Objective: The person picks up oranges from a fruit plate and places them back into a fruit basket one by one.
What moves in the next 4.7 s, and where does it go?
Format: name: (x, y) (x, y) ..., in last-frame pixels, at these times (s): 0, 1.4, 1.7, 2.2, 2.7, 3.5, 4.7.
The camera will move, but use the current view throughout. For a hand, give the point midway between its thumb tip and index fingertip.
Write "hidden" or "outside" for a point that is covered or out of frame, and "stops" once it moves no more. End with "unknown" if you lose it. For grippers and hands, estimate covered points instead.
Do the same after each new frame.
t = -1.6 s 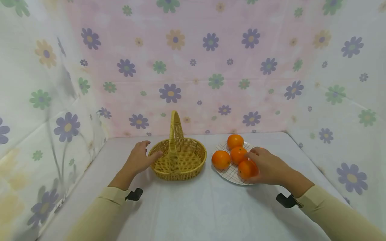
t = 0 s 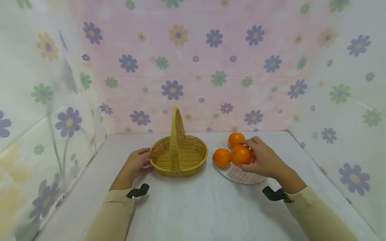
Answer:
orange: (241, 155) (203, 148) (198, 151) (193, 156) (191, 159) (189, 162) (172, 160)
right hand: (236, 156) (198, 147) (194, 150) (189, 154) (187, 157) (186, 160) (187, 162)

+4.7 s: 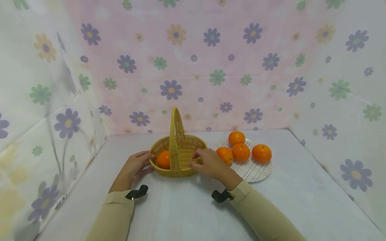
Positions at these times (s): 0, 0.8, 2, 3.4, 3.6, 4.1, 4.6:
right hand: (187, 161) (196, 152) (220, 139) (238, 138) (237, 140) (235, 145) (234, 148)

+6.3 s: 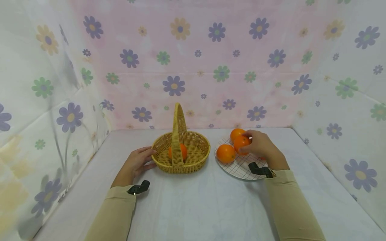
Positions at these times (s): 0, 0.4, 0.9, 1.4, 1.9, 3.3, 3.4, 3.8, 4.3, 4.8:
orange: (242, 145) (242, 142) (240, 141) (238, 139) (233, 136) (207, 138) (205, 138) (201, 143) (197, 147) (196, 149)
right hand: (237, 142) (237, 139) (235, 138) (233, 135) (227, 133) (201, 134) (200, 135) (194, 140) (190, 144) (189, 147)

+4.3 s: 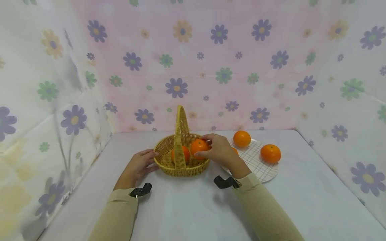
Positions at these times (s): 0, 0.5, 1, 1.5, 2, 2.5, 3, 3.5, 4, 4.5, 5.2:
orange: (200, 149) (198, 151) (196, 154) (193, 157) (191, 159) stops
right hand: (193, 147) (192, 149) (190, 152) (188, 155) (186, 157) (185, 158) (185, 158) (185, 158) (186, 156) (188, 154) (198, 147)

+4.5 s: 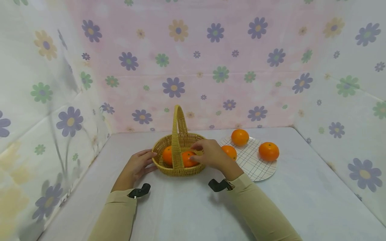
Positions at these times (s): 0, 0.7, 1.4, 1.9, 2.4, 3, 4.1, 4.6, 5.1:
orange: (228, 154) (228, 154) (228, 154) (228, 154) (228, 154) (226, 154) (226, 148) (224, 146) (222, 145)
right hand: (186, 154) (196, 147) (210, 141) (216, 144) (221, 149) (222, 153) (221, 147) (220, 144) (217, 143)

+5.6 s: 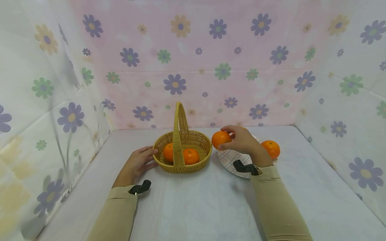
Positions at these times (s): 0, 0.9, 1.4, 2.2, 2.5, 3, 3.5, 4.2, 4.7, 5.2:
orange: (221, 141) (212, 141) (209, 142) (203, 144) (202, 145) (201, 147) (200, 149) (196, 154) stops
right hand: (216, 139) (207, 139) (203, 140) (197, 143) (196, 143) (195, 146) (193, 148) (190, 152) stops

